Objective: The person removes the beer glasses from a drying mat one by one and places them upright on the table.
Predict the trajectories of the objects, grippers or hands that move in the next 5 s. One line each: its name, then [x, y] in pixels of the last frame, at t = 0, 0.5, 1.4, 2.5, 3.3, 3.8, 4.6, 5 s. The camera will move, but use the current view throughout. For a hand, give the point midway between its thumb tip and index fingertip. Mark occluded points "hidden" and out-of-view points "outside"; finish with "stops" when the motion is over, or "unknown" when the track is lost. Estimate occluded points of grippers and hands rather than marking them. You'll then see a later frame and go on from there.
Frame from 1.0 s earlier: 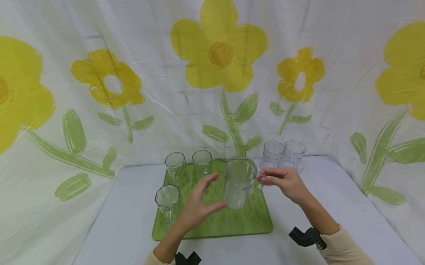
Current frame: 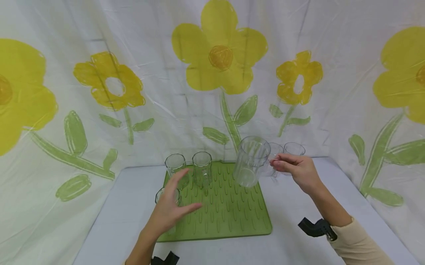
clear glass beer mug: [252, 161] [260, 153] [280, 144] [307, 131] [326, 128] [330, 138] [321, 150] [316, 156]
left hand: [192, 186] [173, 188] [150, 197] [156, 221] [159, 226] unknown
right hand: [272, 161] [281, 153] [298, 147] [325, 136] [343, 135] [344, 144] [333, 157] [328, 162]

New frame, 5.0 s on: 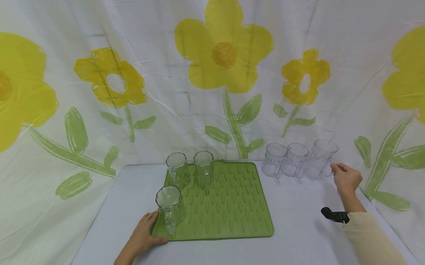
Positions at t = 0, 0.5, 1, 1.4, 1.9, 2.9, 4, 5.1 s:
right hand: [332, 164] [328, 168] [326, 169] [330, 172] [328, 175] [268, 179] [183, 218] [165, 228]

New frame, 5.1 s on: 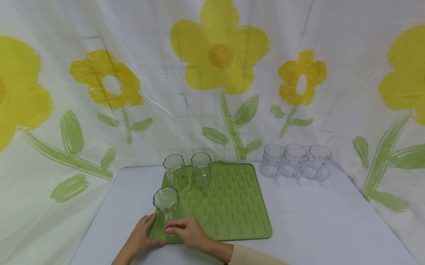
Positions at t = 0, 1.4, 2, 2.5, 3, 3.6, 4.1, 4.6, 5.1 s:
clear glass beer mug: [169, 207] [176, 203] [177, 203] [180, 203] [188, 199] [203, 186] [219, 180] [225, 180] [225, 180]
right hand: [162, 230] [182, 219] [185, 213] [190, 212] [200, 205] [216, 194] [232, 187] [240, 187] [240, 186]

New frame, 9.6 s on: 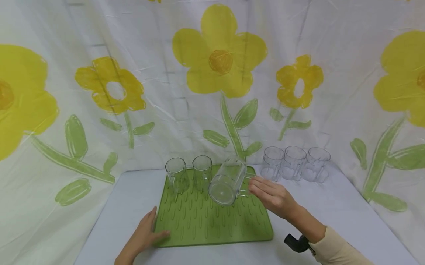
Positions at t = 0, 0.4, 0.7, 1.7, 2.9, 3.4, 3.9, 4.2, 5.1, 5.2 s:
clear glass beer mug: [228, 182] [226, 182] [226, 183] [221, 188] [221, 190] [221, 189] [221, 189] [221, 189] [225, 194] [226, 195]
left hand: [160, 220] [177, 202] [187, 192] [211, 181] [213, 182] [215, 184] [216, 190] [218, 189] [221, 196] [221, 198]
right hand: [247, 190] [246, 190] [246, 190] [241, 195] [240, 197] [238, 202] [240, 198] [243, 191] [247, 183] [247, 184]

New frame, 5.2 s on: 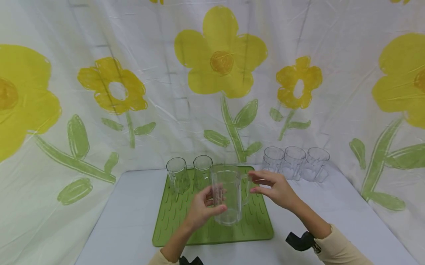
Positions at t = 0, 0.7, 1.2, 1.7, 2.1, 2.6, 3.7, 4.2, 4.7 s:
clear glass beer mug: [226, 194] [232, 201] [232, 201] [232, 201] [234, 200] [236, 198] [252, 182] [258, 175] [264, 172]
left hand: [222, 197] [227, 204] [227, 204] [227, 203] [228, 203] [230, 201] [202, 201] [188, 204] [180, 208]
right hand: [247, 183] [248, 190] [250, 189] [251, 189] [253, 189] [255, 189] [272, 181] [277, 178] [283, 177]

